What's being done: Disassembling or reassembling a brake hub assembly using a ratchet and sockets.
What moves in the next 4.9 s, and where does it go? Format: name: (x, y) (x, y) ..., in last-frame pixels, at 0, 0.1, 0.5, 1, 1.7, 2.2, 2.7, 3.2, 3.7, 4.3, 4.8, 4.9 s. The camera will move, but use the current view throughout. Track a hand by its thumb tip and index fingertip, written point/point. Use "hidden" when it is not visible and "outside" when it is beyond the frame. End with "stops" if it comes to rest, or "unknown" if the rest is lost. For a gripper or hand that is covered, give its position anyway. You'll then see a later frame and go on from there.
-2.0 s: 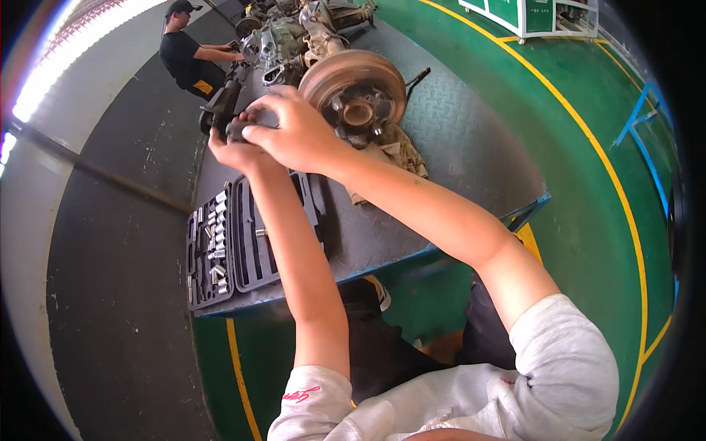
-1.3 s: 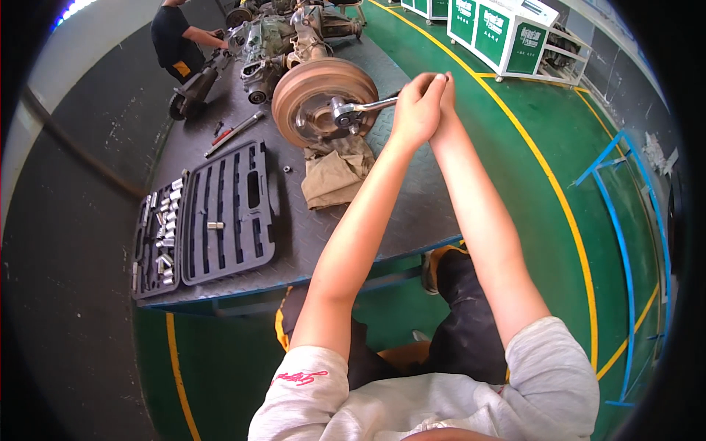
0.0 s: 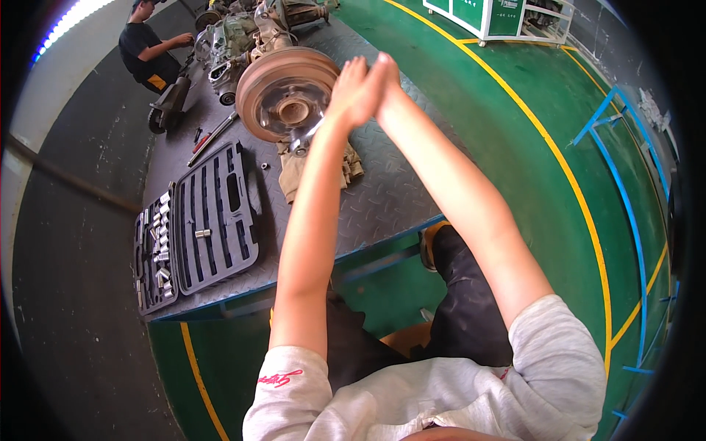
chrome ratchet wrench with grey grip and socket: (321, 123) (329, 120) (254, 74) (214, 134) (339, 74) (253, 143) (297, 87) (340, 60) (242, 123) (359, 89) (253, 121) (223, 130)
rusty brake drum: (290, 98) (292, 97) (313, 85) (304, 89) (298, 95) (295, 94) (303, 97) (284, 98) (296, 92) (290, 101) (313, 85) (294, 95)
left hand: (380, 56)/(361, 56) (397, 76)/(368, 69) (209, 75)/(237, 59) (167, 115)/(181, 118) (220, 46)/(274, 31) (182, 134)/(208, 115) (236, 47)/(264, 27) (289, 31)/(303, 25) (163, 151)/(192, 119) (402, 48)/(391, 31) (181, 96)/(202, 78) (175, 125)/(194, 106)
right hand: (379, 47)/(347, 52) (382, 56)/(355, 62) (245, 50)/(240, 51) (212, 95)/(225, 91) (362, 14)/(328, 28) (189, 133)/(202, 148) (331, 24)/(297, 42) (394, 15)/(354, 19) (198, 169)/(192, 139) (394, 8)/(370, 21) (230, 59)/(226, 70) (180, 127)/(191, 121)

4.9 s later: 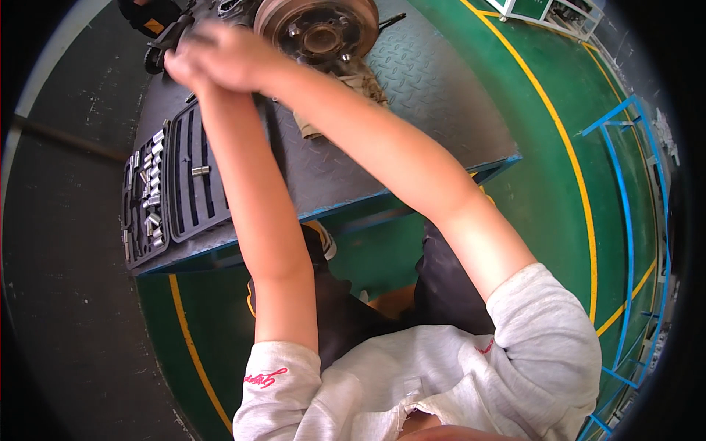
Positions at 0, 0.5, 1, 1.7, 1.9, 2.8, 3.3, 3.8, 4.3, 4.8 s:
chrome ratchet wrench with grey grip and socket: (237, 53) (251, 53) (373, 17) (275, 64) (278, 57) (357, 15) (337, 6) (335, 13) (288, 41) (239, 67)
rusty brake drum: (318, 28) (315, 30) (309, 33) (318, 31) (349, 32) (337, 25) (319, 25) stops
left hand: (181, 48)/(204, 30) (174, 34)/(196, 11) outside (205, 77)/(224, 53) (181, 54)/(222, 26) outside (300, 46)/(295, 35) (277, 21)/(271, 24) (172, 45)/(214, 22) (172, 73)/(214, 40)
right hand: (190, 42)/(202, 39) outside outside (212, 79)/(226, 68) (225, 26)/(240, 18) outside outside outside outside (194, 46)/(210, 46)

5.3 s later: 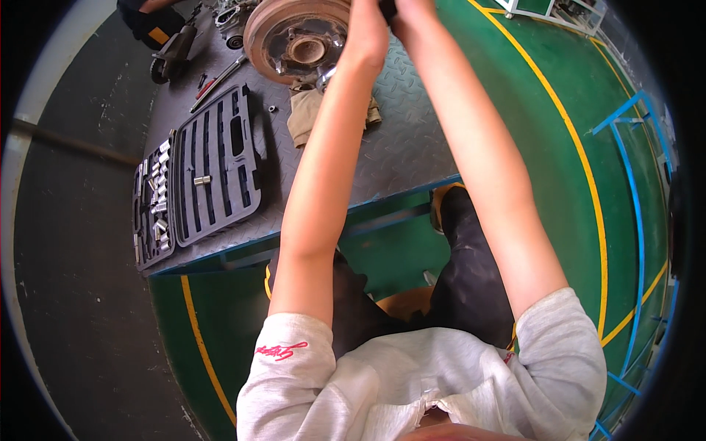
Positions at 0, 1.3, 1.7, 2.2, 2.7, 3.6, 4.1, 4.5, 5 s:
chrome ratchet wrench with grey grip and socket: (344, 57) (260, 65) (335, 12) (333, 8) (237, 90) (380, 27) (255, 46) (217, 91) (358, 46)
rusty brake drum: (300, 40) (306, 33) (294, 38) (302, 39) (308, 40) (306, 34) (313, 26) (314, 30) (304, 36)
left hand: outside (172, 103)/(191, 67) outside (187, 14)/outside (152, 111)/(179, 80) outside (170, 80)/(210, 47) (163, 113)/(174, 91) outside
right hand: outside (193, 72)/(203, 72) outside outside (193, 112)/(208, 102) outside (181, 69)/(197, 23) (177, 84)/(185, 80) outside

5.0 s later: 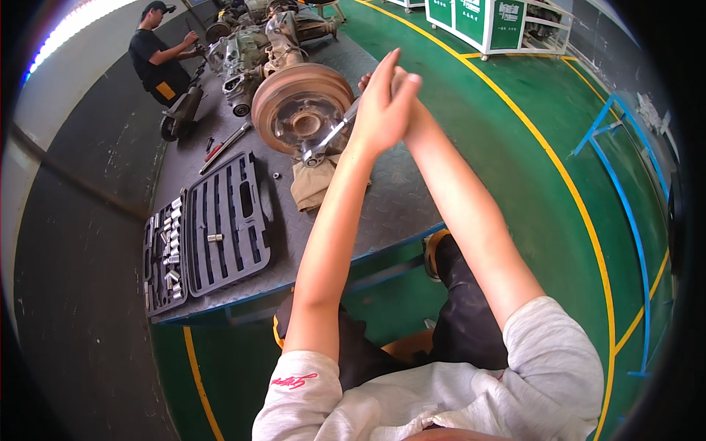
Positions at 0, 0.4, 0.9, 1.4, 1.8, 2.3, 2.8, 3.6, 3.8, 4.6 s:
chrome ratchet wrench with grey grip and socket: (347, 119) (310, 94) (266, 147) (343, 92) (340, 86) (233, 147) (328, 117) (287, 121) (250, 155) (340, 95)
rusty brake drum: (302, 110) (294, 112) (297, 107) (297, 118) (301, 112) (295, 122) (314, 127) (300, 134) (282, 129) (314, 113)
left hand: (404, 75)/(383, 54) (178, 121)/(206, 99) (200, 163)/(217, 152) (413, 93)/(403, 72) (203, 100)/(225, 93) (173, 166)/(206, 147) (251, 57)/(286, 38) (179, 134)/(215, 113) (184, 163)/(209, 135) (239, 75)/(271, 62)
right hand: (388, 64)/(361, 69) (293, 68)/(313, 54) (230, 140)/(231, 147) (394, 49)/(367, 55) (396, 42)/(376, 46) (203, 153)/(221, 129) (323, 23)/(296, 47) (189, 155)/(202, 129) (179, 239)/(189, 224) (393, 62)/(366, 70)

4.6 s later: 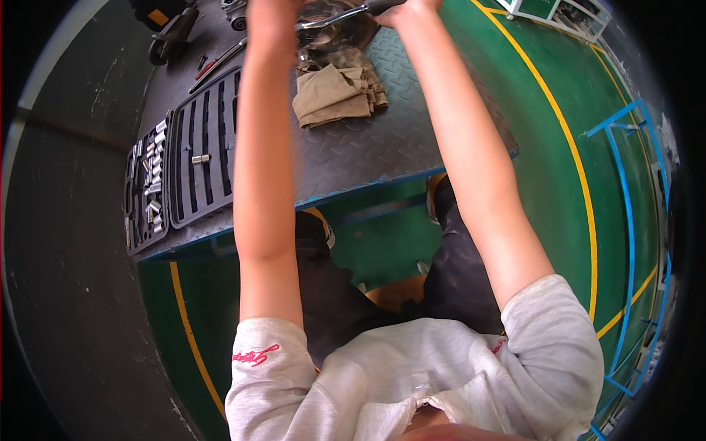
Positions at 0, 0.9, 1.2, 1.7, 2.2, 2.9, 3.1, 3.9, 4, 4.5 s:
chrome ratchet wrench with grey grip and socket: (362, 9) (248, 69) (277, 48) (353, 36) (260, 69) (290, 47) (396, 34) (459, 121) (457, 120) (455, 98)
rusty brake drum: (331, 22) (320, 22) (341, 20) (315, 24) stops
left hand: outside (168, 80)/(194, 54) (197, 15)/outside (165, 20)/outside (179, 52)/(209, 30) (235, 44)/(260, 49) (278, 66)/(326, 78) (417, 206)/(416, 175) (416, 206)/(414, 176) (402, 132)/(407, 131)
right hand: outside (168, 136)/(178, 110) outside outside/(374, 4) (197, 67)/(209, 52) outside outside (519, 42)/(510, 50) (512, 40)/(504, 50) (480, 6)/(480, 30)

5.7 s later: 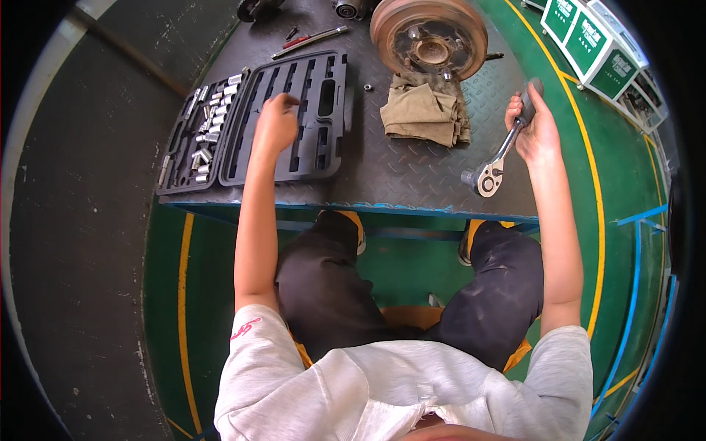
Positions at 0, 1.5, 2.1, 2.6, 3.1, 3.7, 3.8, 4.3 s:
chrome ratchet wrench with grey grip and socket: (513, 135) (506, 103) (430, 6) outside (504, 66) (462, 160) (460, 165) (493, 187)
left hand: (294, 107)/(299, 101) (363, 115)/(363, 110) (401, 116)/(396, 91) (424, 40)/(456, 41) (460, 80)/(462, 95) (423, 197)/(401, 208) (421, 191)/(402, 198) (229, 111)/(215, 106)
right hand: (529, 85)/(519, 95) (554, 45)/(524, 60) outside outside outside/(528, 11) (500, 90)/(477, 112) (488, 96)/(481, 119) (494, 138)/(498, 147)

